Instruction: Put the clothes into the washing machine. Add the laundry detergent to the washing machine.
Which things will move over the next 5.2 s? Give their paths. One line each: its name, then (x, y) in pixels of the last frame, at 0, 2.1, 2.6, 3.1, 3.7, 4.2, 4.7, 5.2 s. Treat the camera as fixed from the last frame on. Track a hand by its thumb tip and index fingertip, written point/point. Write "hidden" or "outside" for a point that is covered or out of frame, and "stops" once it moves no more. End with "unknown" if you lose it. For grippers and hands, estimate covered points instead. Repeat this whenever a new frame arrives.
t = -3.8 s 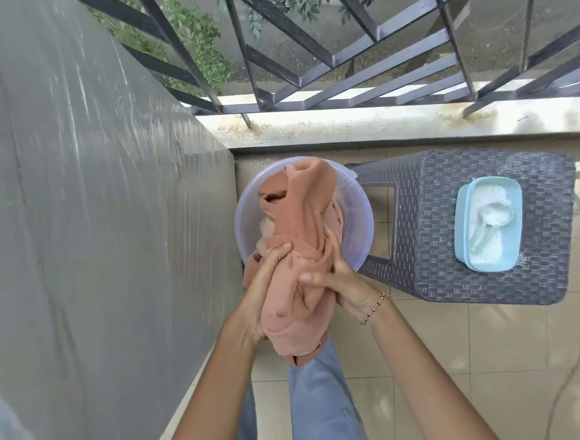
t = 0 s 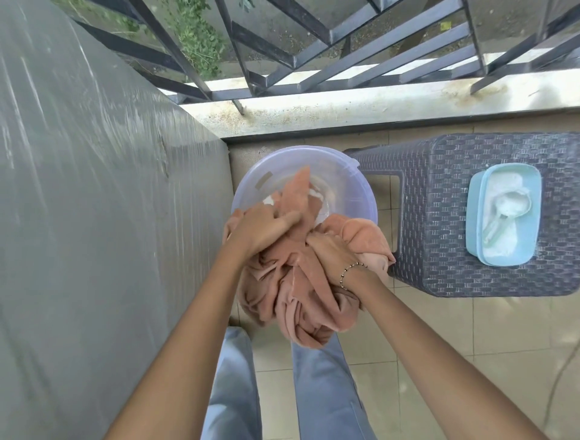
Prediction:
bundle of peach clothes: (304, 268) hidden hidden hidden outside outside stops

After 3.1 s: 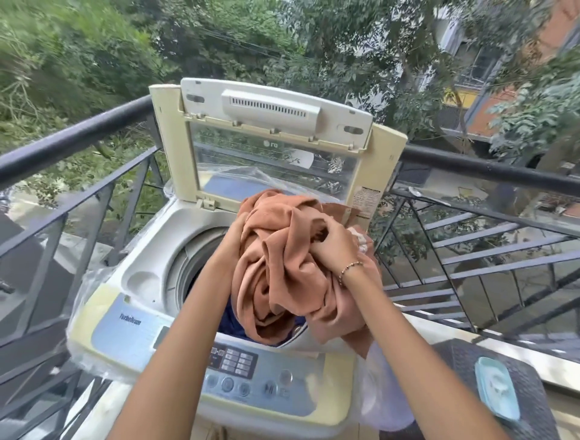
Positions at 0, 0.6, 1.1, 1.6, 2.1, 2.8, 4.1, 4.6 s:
bundle of peach clothes: (292, 268) (248, 286) (256, 316) stops
left hand: (256, 209)/(275, 203) (209, 235)/(208, 233) (241, 235)/(243, 240) (249, 221)/(253, 230) (243, 227)/(248, 239) (241, 235)/(247, 244) (482, 316)/(491, 336) (488, 344)/(491, 362)
right hand: (302, 240)/(307, 219) (247, 268)/(260, 246) (270, 264)/(266, 260) (277, 224)/(280, 233) (276, 238)/(275, 242) (274, 247)/(274, 252) (514, 373)/(508, 365) (523, 403)/(529, 404)

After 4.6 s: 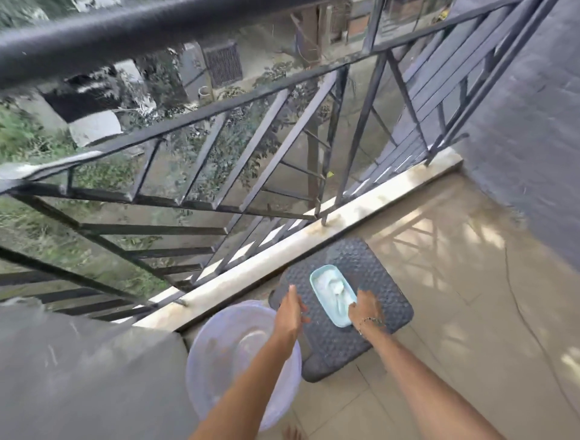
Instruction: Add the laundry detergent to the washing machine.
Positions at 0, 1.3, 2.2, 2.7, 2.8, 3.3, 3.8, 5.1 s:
light blue detergent tub: (333, 295) (150, 301) outside outside outside outside outside outside
small pale green scoop: (337, 292) (337, 292) outside outside outside outside outside outside
left hand: (291, 285)/(304, 301) (50, 316)/(149, 290) unknown
right hand: (354, 302)/(361, 293) (178, 340)/(170, 346) unknown

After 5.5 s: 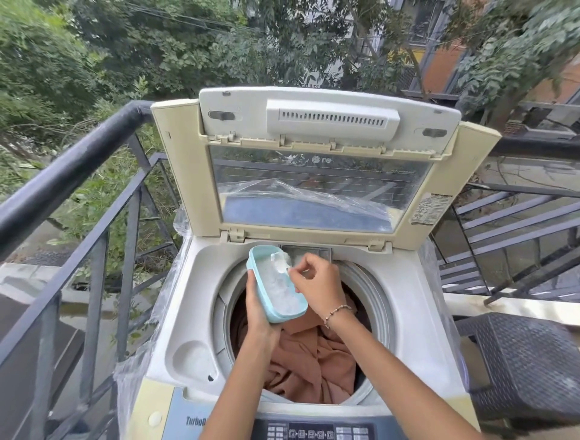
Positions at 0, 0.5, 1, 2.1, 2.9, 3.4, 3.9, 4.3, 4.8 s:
light blue detergent tub: (276, 284) (278, 282) (279, 278) (272, 287) (354, 288) (508, 314) (577, 346) (549, 350) (542, 354)
small pale green scoop: (284, 264) (281, 267) (282, 262) (320, 256) (540, 355) stops
left hand: (257, 267)/(283, 268) (266, 269)/(290, 271) (263, 264)/(287, 264) (248, 278)/(269, 273) (333, 278)/(359, 275) (497, 299)/(498, 304) (569, 344)/(571, 336) (553, 357)/(559, 351) (548, 361)/(555, 355)
right hand: (291, 269)/(300, 276) (284, 275)/(291, 281) (285, 264)/(296, 267) (324, 263)/(329, 270) (383, 291)/(384, 284) (545, 329)/(542, 321) outside outside/(566, 356) (571, 369)/(556, 360)

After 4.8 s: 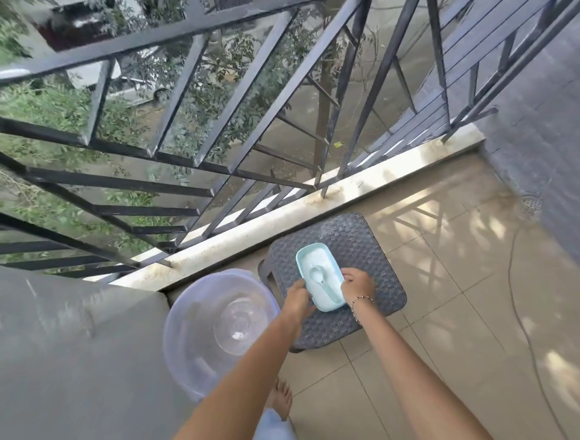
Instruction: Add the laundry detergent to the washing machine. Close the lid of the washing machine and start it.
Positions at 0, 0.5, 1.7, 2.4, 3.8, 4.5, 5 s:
left hand: (312, 299)/(323, 283) (255, 299)/(263, 286) unknown
right hand: (350, 283)/(339, 274) (296, 287)/(298, 276) outside outside outside unknown

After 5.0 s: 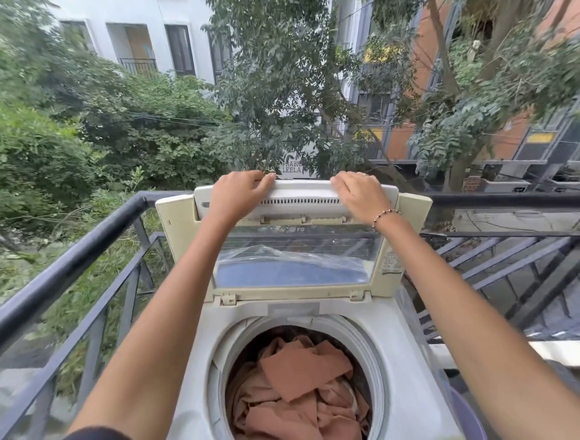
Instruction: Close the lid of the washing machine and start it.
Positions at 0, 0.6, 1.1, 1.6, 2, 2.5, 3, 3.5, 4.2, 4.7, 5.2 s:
washing machine lid: (295, 243) (298, 270) (295, 336) (298, 367) (298, 366) (300, 370) (300, 377) stops
left hand: (271, 173)/(260, 190) (268, 228)/(248, 263) (280, 366)/(253, 394) outside outside outside outside/(250, 411) outside/(244, 411) outside/(244, 413) outside/(244, 413) outside/(243, 413)
right hand: (335, 176)/(337, 193) (350, 249)/(338, 243) (359, 399)/(351, 383) outside outside outside outside outside outside outside outside

